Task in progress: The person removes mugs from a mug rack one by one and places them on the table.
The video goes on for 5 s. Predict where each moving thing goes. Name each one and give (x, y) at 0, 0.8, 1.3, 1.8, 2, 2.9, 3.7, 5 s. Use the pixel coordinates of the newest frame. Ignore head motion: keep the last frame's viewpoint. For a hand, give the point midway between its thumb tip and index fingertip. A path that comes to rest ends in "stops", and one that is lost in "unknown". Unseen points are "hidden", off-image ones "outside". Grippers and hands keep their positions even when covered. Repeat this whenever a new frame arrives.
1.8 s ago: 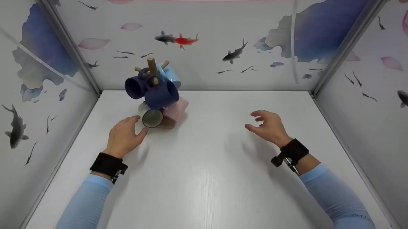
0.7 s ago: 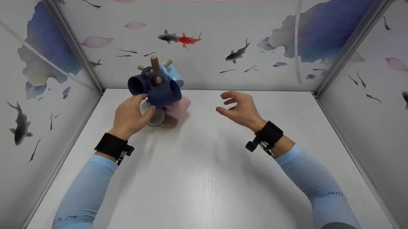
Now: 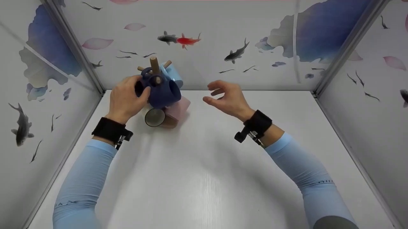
wooden mug rack with hanging mugs: (159, 89) (159, 89) (160, 89) (159, 89) (160, 89) (165, 89) (174, 90) (199, 90)
dark blue mug: (164, 94) (164, 94) (162, 96) (160, 96) (161, 96) (166, 98) (175, 97) (202, 96)
pink mug: (179, 108) (179, 108) (179, 109) (175, 110) (174, 110) (180, 112) (189, 110) (214, 108)
left hand: (149, 84) (145, 66) (147, 69) (148, 70) (149, 70) (154, 73) (163, 72) (189, 73)
right hand: (209, 95) (181, 85) (166, 88) (161, 84) (163, 83) (172, 85) (183, 85) (213, 85)

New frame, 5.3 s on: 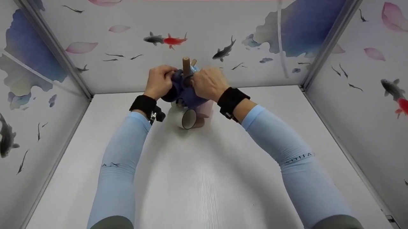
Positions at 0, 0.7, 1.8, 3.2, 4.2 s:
left hand: (179, 73) (179, 73) (178, 79) (196, 104) (200, 92)

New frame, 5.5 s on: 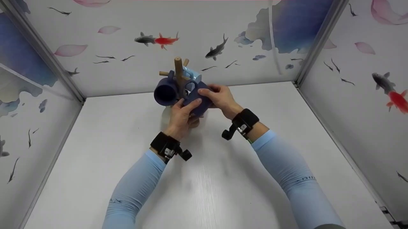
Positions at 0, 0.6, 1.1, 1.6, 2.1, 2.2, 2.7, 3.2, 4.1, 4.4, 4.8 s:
dark blue mug: (198, 101) (198, 107) (197, 113) (195, 118) (191, 126) (191, 126) (188, 129) (178, 130) (156, 138) (152, 140) (147, 144)
left hand: (201, 99) (201, 107) (199, 113) (197, 121) (195, 127) (194, 127) (192, 130) (182, 131) (160, 138) (156, 141) (150, 145)
right hand: (203, 90) (199, 96) (195, 104) (192, 112) (188, 124) (188, 124) (185, 129) (179, 129) (160, 138) (156, 142) (152, 144)

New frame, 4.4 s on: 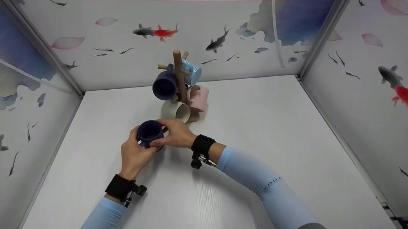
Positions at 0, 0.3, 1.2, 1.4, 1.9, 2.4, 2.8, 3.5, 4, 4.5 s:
dark blue mug: (151, 135) (146, 138) (137, 140) (135, 140) (130, 143) (126, 146) stops
left hand: (155, 136) (149, 140) (139, 141) (136, 142) (131, 145) (127, 147) (127, 148) (126, 143) (131, 131) (143, 129)
right hand: (155, 136) (151, 139) (156, 138) (160, 139) (167, 138) (172, 138) (174, 139) (174, 139) (175, 138) (174, 135)

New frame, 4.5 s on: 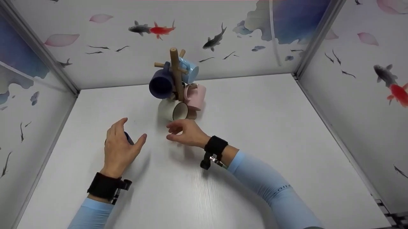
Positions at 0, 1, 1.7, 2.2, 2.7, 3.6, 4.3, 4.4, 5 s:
left hand: (139, 128) (161, 132) (174, 136) (179, 138) (182, 143) (186, 142) (183, 143) stops
right hand: (171, 133) (180, 123) (194, 107) (203, 98) (207, 93) (204, 92) (199, 94) stops

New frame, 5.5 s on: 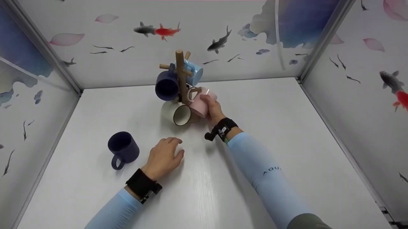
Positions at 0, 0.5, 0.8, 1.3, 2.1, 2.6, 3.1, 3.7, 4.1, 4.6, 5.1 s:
pink mug: (203, 103) (204, 102) (205, 103) (208, 102) (212, 99) (212, 99) (211, 103) (211, 105) (210, 107) (209, 113) (209, 115)
left hand: (185, 147) (184, 149) (184, 149) (185, 149) (184, 145) (184, 143) (188, 139) (191, 138) (192, 137) (192, 134) (195, 131)
right hand: (205, 97) (206, 96) (207, 96) (210, 96) (214, 93) (213, 94) (211, 97) (210, 100) (209, 102) (207, 106) (208, 109)

